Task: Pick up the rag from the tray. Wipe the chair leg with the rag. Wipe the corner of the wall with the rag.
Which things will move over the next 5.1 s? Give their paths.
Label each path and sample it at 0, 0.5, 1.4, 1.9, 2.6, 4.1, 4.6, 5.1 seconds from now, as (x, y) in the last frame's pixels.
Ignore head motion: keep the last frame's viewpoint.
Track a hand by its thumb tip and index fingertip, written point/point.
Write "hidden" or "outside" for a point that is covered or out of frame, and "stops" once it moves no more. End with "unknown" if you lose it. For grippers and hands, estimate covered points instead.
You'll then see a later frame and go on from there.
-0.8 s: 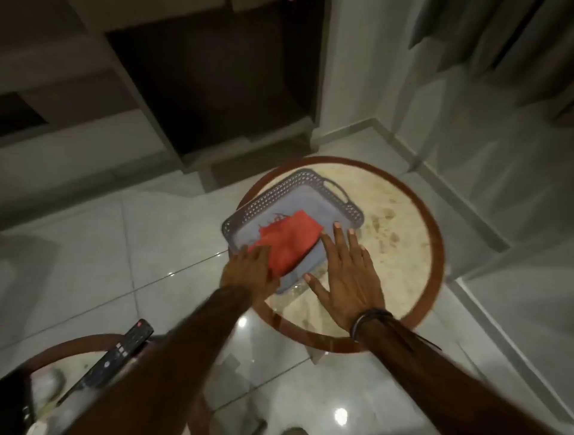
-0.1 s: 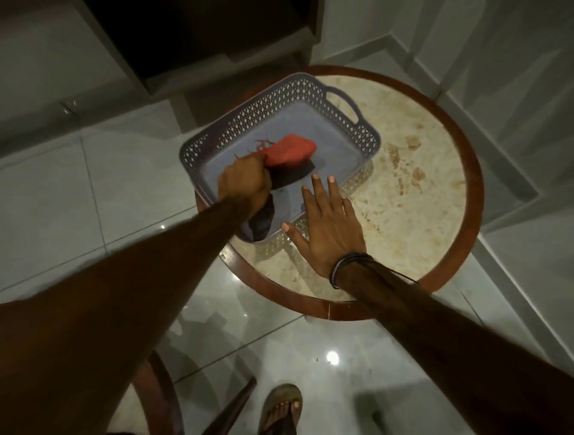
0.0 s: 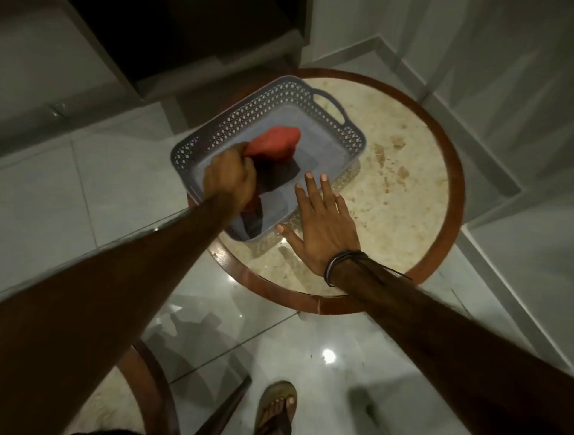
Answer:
red rag: (267, 149) (372, 426) outside outside outside outside (494, 434) (573, 402)
left hand: (246, 155)/(244, 144) (317, 370)/(321, 350) outside outside (381, 430)/(395, 430) outside (463, 426)/(467, 410) (566, 400)/(568, 378)
right hand: (278, 221)/(300, 182) (416, 373)/(445, 317) outside outside outside outside outside outside

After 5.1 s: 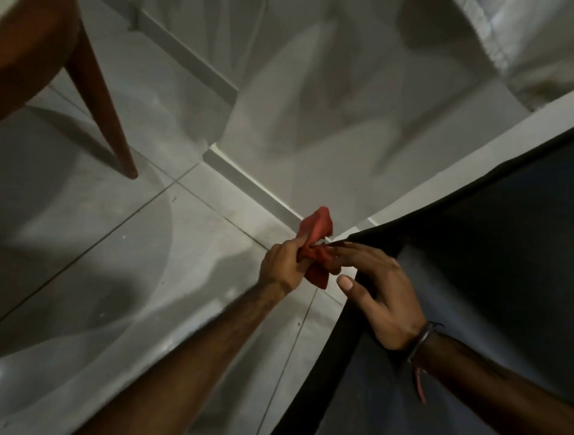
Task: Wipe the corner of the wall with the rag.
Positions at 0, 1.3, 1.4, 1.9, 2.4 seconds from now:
red rag: (317, 248) (296, 262) (297, 264) (319, 257) (298, 261)
left hand: (313, 253)/(310, 232) (302, 252)/(302, 246) (305, 255)/(307, 246) (323, 257)/(319, 250) (303, 249)/(309, 253)
right hand: (340, 270)/(325, 256) (340, 274)/(326, 263) (341, 275)/(325, 264) (345, 269)/(326, 260) (351, 266)/(334, 255)

